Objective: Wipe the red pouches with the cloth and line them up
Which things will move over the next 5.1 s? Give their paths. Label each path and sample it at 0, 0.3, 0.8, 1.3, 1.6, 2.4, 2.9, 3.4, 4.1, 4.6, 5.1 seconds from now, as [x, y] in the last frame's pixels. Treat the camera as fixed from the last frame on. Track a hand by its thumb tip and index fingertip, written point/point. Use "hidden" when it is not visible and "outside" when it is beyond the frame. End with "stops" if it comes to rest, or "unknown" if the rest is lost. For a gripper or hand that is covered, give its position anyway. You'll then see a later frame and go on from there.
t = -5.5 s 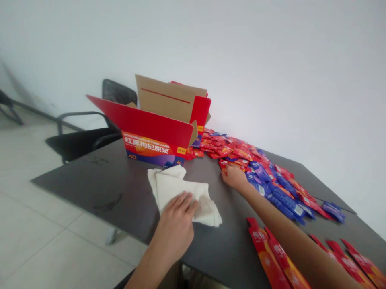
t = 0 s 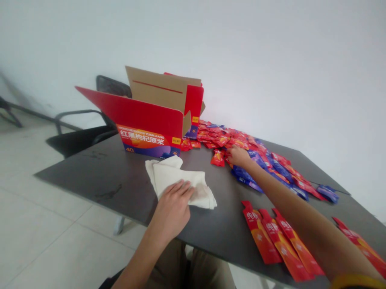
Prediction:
white cloth: [180, 182] [180, 183] [181, 183] [177, 182] [176, 184] [203, 189] [207, 191] [207, 188] [209, 201] stops
red pouch: hidden hidden hidden [231, 159] [220, 210] [218, 214] [223, 215] [222, 214] [221, 207] stops
left hand: [182, 202]/[196, 189] [182, 203]/[195, 189] [183, 203]/[196, 189] [183, 202]/[195, 190] [181, 203]/[195, 191] [200, 196]/[212, 185] [212, 208]/[225, 201] [210, 207]/[223, 197] [212, 222]/[230, 214] [212, 222]/[230, 214] [214, 225]/[229, 217]
right hand: [225, 157]/[226, 152] [223, 156]/[224, 151] [231, 152]/[230, 153] [244, 162]/[233, 160] [245, 219]/[229, 216] [216, 228]/[218, 209] [217, 227]/[219, 215] [217, 227]/[218, 214] [220, 227]/[218, 214] stops

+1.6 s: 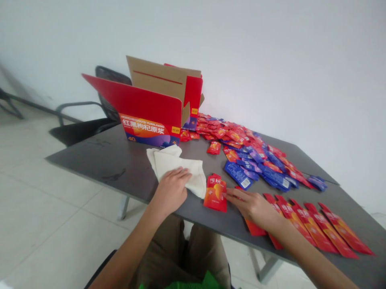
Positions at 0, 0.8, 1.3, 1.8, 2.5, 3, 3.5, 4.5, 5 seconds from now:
white cloth: [176, 169] [200, 173] [204, 175] [204, 174] [205, 184] stops
left hand: [181, 186]/[193, 176] [197, 178]/[209, 170] [208, 190]/[220, 185] [207, 189]/[219, 182] [208, 202]/[224, 195] [208, 201]/[224, 196] [210, 204]/[223, 198] [207, 204]/[225, 198] [208, 201]/[226, 195]
right hand: [237, 200]/[224, 198] [211, 206]/[213, 191] [212, 206]/[214, 196] [212, 205]/[213, 196] [214, 206]/[214, 196] stops

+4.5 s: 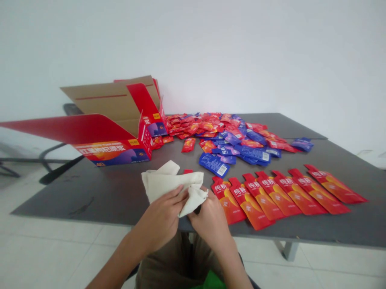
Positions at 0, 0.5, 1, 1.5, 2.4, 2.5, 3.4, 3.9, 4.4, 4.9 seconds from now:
white cloth: [173, 186] [174, 183] [175, 180] [174, 178] [174, 182] [177, 174] [176, 177] [176, 174] stops
red pouch: [189, 188] [189, 186] [191, 196] stops
left hand: [179, 206]/[199, 193] [181, 202]/[199, 190] [180, 199]/[199, 186] [181, 197]/[198, 185] [179, 200]/[198, 187] [180, 192]/[196, 180] [179, 195]/[196, 182] [178, 193]/[195, 179] stops

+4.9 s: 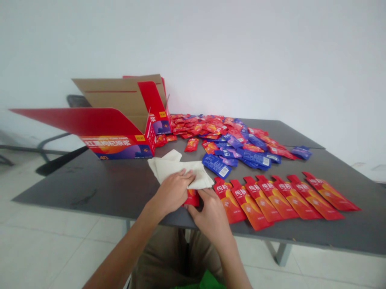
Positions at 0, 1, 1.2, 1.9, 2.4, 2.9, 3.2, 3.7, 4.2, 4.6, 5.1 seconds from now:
white cloth: [179, 172] [178, 174] [176, 181] [179, 172] [178, 174] [178, 176] [178, 172] stops
left hand: [181, 191]/[198, 178] [180, 193]/[198, 180] [179, 201]/[199, 187] [181, 192]/[198, 180] [180, 193]/[197, 180] [179, 194]/[196, 181] [180, 190]/[195, 177] [181, 192]/[197, 178] [181, 191]/[197, 178] [180, 192]/[196, 179] [178, 189]/[192, 175]

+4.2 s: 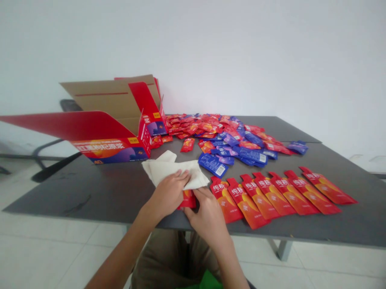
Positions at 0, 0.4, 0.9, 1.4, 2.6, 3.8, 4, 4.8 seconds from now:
white cloth: [174, 173] [173, 174] [171, 172] [141, 185] [137, 180] [167, 192] [162, 177] [166, 184]
left hand: [177, 192]/[193, 178] [176, 193]/[192, 179] [174, 190]/[188, 176] [139, 205]/[157, 186] [145, 190]/[155, 175] [176, 209]/[192, 190] [176, 192]/[187, 178] [176, 201]/[190, 184]
right hand: [189, 206]/[187, 194] [189, 206]/[187, 194] [189, 205]/[187, 193] [180, 211]/[189, 183] [188, 201]/[189, 182] [191, 214]/[187, 198] stops

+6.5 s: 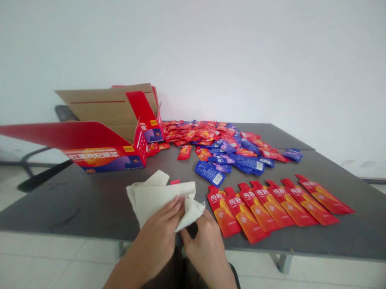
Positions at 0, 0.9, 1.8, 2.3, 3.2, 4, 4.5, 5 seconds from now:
white cloth: [163, 201] [162, 195] [163, 188] [164, 190] [161, 187] [160, 187] [160, 186] [158, 183]
red pouch: [181, 204] [183, 212] [184, 208] stops
left hand: [171, 221]/[190, 201] [168, 214]/[186, 195] [171, 209]/[186, 190] [172, 210]/[187, 191] [171, 208]/[185, 189] [170, 205]/[184, 188] [171, 204]/[184, 187] [169, 201]/[182, 185]

